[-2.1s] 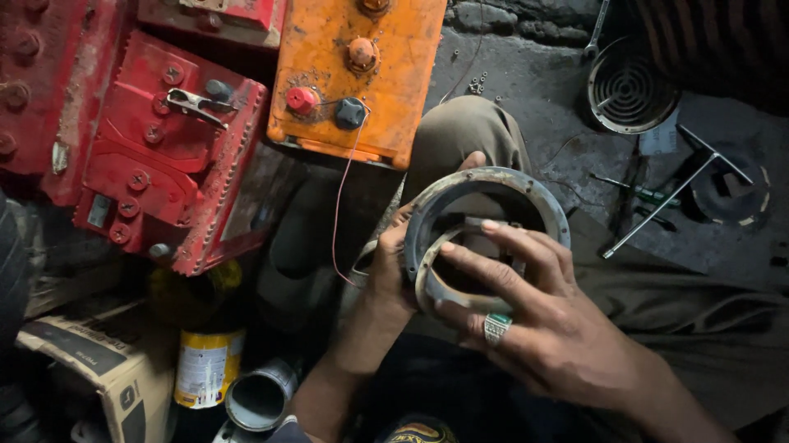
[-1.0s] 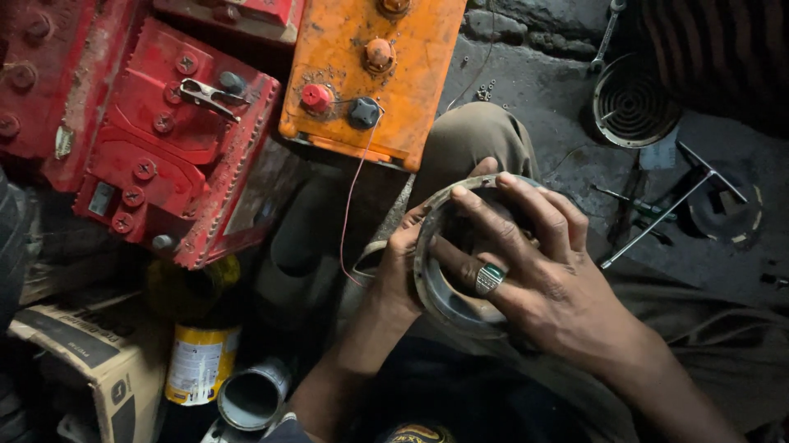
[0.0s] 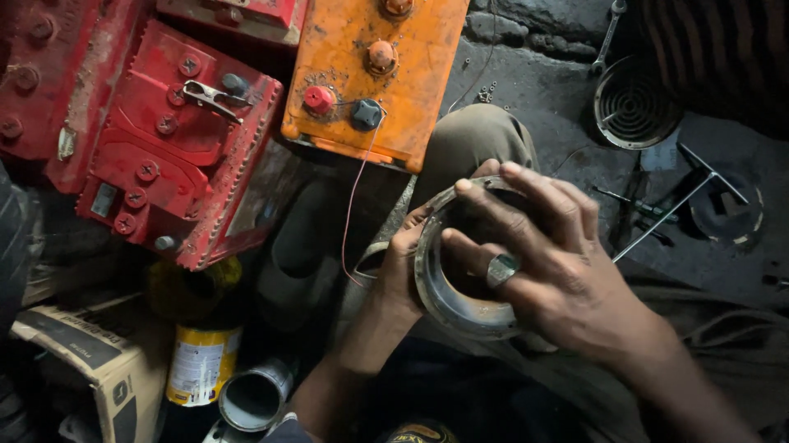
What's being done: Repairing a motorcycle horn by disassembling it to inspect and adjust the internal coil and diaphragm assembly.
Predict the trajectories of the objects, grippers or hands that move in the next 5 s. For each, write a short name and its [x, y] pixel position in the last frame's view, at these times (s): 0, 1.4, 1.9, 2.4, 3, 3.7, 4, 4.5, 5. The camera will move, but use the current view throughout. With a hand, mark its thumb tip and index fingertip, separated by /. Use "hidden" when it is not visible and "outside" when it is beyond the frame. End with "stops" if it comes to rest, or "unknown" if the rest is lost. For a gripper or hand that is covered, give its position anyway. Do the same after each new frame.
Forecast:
round metal horn housing with coil: [491, 256] [486, 254] [494, 252] [503, 254] [500, 253] [502, 251] [503, 251] [506, 252] [513, 252]
thin gasket ring: [491, 256] [487, 254] [495, 251] [500, 252] [500, 253] [503, 251] [504, 251] [505, 252] [510, 252]
left hand: [442, 216]/[474, 195] [437, 210]/[466, 185] [432, 219]/[466, 204] [420, 228]/[495, 181] [446, 212]/[491, 174] [446, 213]/[486, 185] [447, 213]/[486, 188] [446, 217]/[498, 174] [447, 213]/[504, 181]
right hand: [478, 284]/[445, 244] [479, 236]/[455, 195] [480, 355]/[468, 334] [470, 339]/[468, 317] [468, 339]/[476, 312] [463, 345]/[475, 316] [480, 351]/[467, 320] [464, 350]/[467, 325] [412, 381]/[429, 282]

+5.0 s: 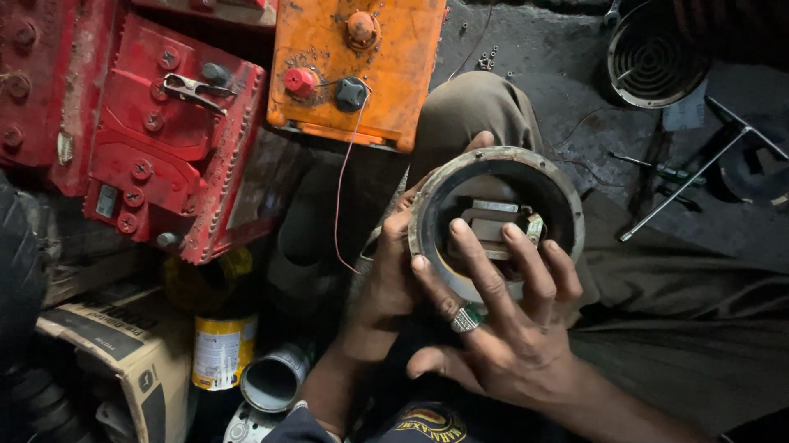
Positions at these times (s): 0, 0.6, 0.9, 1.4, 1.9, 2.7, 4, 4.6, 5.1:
round metal horn housing with coil: [497, 229] [493, 230] [492, 230] [495, 230] [494, 228] [473, 236] [487, 242] stops
thin gasket ring: [497, 229] [492, 230] [490, 230] [495, 230] [492, 228] [473, 236] [495, 238] [499, 239] [492, 241]
left hand: [424, 193]/[485, 155] [429, 195]/[478, 160] [428, 196]/[466, 171] [429, 190]/[476, 175] [429, 191]/[466, 181] [420, 197]/[457, 162] [413, 195]/[440, 201] [427, 199]/[452, 200] [422, 197]/[447, 195]
right hand: [403, 366]/[416, 265] [409, 387]/[418, 274] [415, 385]/[424, 275] [410, 382]/[421, 275] [407, 381]/[421, 272] [570, 349]/[550, 255] [576, 234]/[614, 206] [580, 224]/[608, 207] [600, 242]/[628, 217]

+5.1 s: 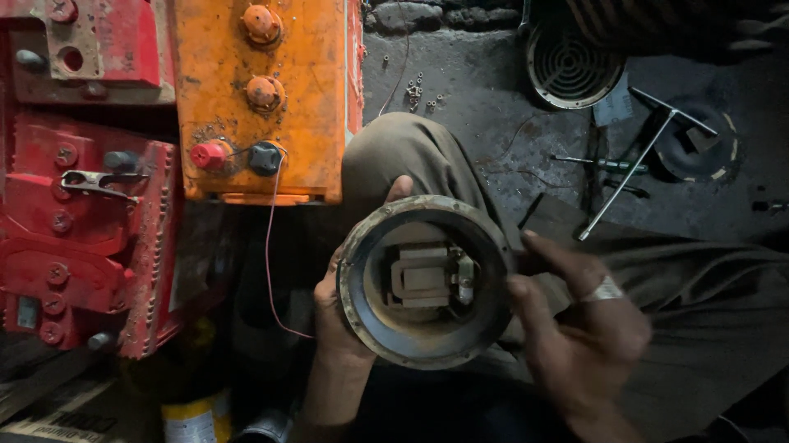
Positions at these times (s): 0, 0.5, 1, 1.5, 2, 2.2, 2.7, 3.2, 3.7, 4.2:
left hand: [352, 253]/[373, 248] [355, 255]/[373, 258] [358, 253]/[379, 251] [356, 250]/[382, 246] [359, 252]/[380, 249] [356, 251]/[381, 244] [355, 247]/[381, 236] [355, 252]/[380, 235] [366, 263]/[381, 234] [363, 257]/[377, 229]
right hand: [514, 270]/[534, 240] [541, 305]/[551, 273] [524, 335]/[535, 304] [523, 333]/[534, 311] [518, 334]/[524, 320] [516, 336]/[522, 323] [527, 332]/[529, 317] [496, 388]/[486, 358] [484, 389]/[470, 361] [530, 358]/[528, 340]

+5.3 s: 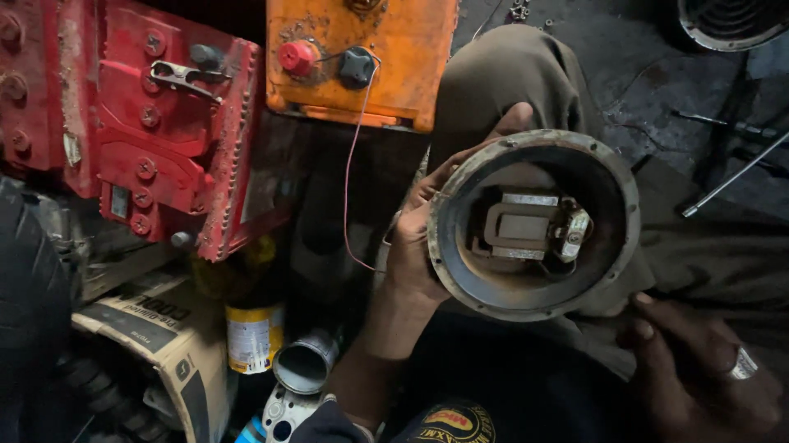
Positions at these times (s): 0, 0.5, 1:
left hand: [419, 215]/[503, 148] [463, 196]/[497, 154] [462, 199]/[499, 153]
right hand: [639, 315]/[646, 295] [666, 315]/[668, 297] [662, 316]/[654, 309]

